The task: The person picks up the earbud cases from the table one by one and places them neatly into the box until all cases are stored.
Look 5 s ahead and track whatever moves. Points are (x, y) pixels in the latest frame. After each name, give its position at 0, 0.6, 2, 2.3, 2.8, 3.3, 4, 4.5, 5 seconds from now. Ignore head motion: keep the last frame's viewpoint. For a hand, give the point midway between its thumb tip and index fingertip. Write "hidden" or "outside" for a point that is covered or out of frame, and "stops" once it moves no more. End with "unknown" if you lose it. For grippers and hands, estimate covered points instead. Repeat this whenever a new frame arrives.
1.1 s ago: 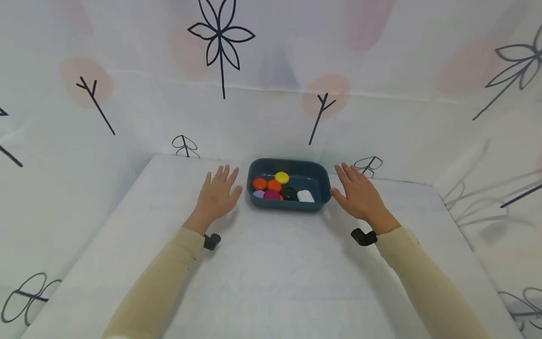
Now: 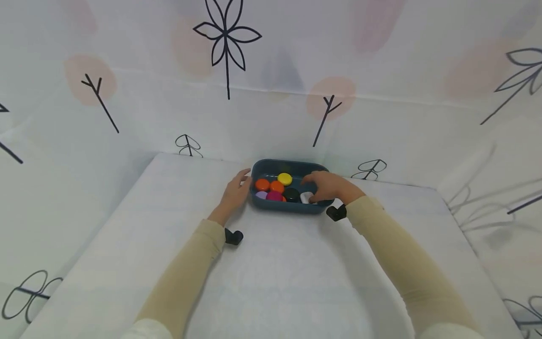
white earbud case: (307, 198) (306, 198) (306, 195) (308, 190) (303, 188) (292, 200) (272, 226) (269, 232) (267, 232)
right hand: (312, 194) (313, 197) (312, 195) (312, 191) (306, 190) (294, 202) (274, 227) (271, 233) (269, 230)

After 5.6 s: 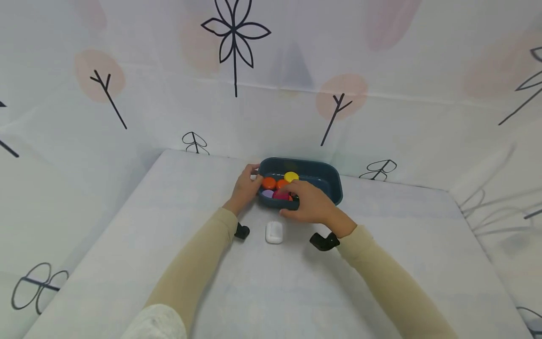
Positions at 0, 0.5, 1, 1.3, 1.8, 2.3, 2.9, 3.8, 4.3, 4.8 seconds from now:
black round earbud case: (296, 196) (296, 196) (298, 189) (299, 188) (298, 190) (298, 190) (301, 188) (305, 199) (295, 220) (291, 232)
right hand: (288, 204) (299, 188) (303, 186) (304, 188) (302, 192) (302, 193) (305, 190) (308, 201) (301, 223) (296, 235)

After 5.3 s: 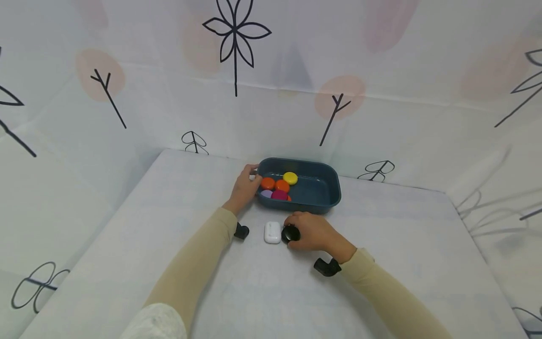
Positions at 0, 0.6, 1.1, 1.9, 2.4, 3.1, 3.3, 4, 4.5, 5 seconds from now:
magenta round earbud case: (279, 196) (279, 196) (279, 196) (278, 195) (277, 194) (278, 194) (278, 193) (282, 189) (290, 188) (302, 196)
right hand: (294, 237) (291, 220) (291, 196) (288, 191) (285, 193) (286, 192) (286, 192) (290, 184) (299, 182) (312, 192)

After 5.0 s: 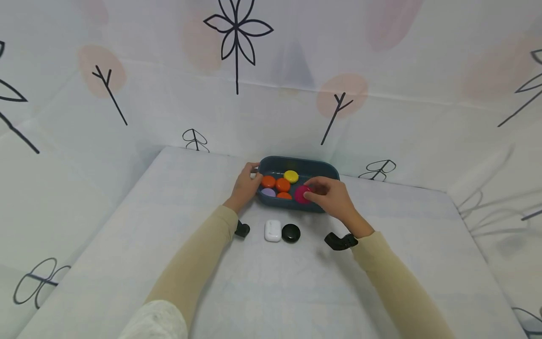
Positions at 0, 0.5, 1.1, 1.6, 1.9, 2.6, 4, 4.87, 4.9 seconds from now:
magenta round earbud case: (303, 195) (312, 213) (309, 229) stops
right hand: (313, 191) (321, 209) (316, 225) (318, 228) (317, 228) (316, 210) (302, 174) stops

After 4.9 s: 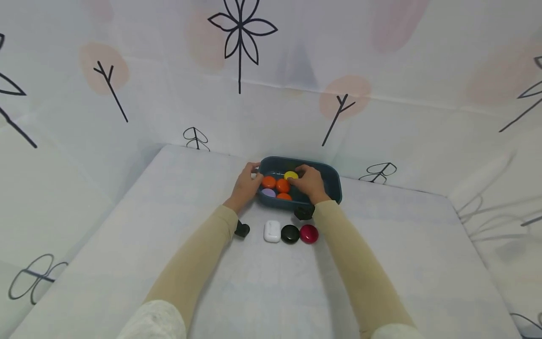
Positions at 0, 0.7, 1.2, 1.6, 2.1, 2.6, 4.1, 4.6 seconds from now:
yellow round earbud case: (291, 177) (291, 177) (292, 177) (294, 177) (294, 177) (296, 176) (299, 172) (310, 187)
right hand: (299, 175) (300, 176) (301, 176) (303, 178) (303, 178) (304, 179) (308, 173) (319, 189)

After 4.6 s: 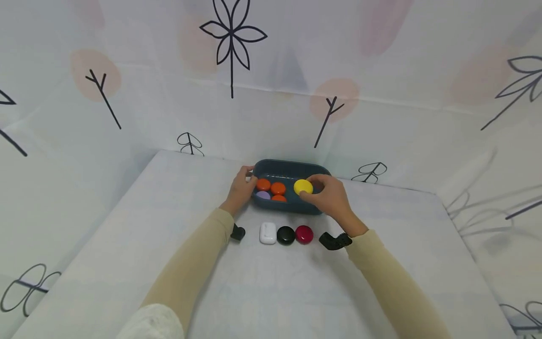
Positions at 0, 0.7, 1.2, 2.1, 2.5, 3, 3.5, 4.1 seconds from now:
yellow round earbud case: (303, 187) (320, 214) (325, 225) (323, 233) stops
right hand: (312, 189) (329, 215) (332, 227) (330, 231) (327, 221) (317, 206) (303, 191) (289, 181)

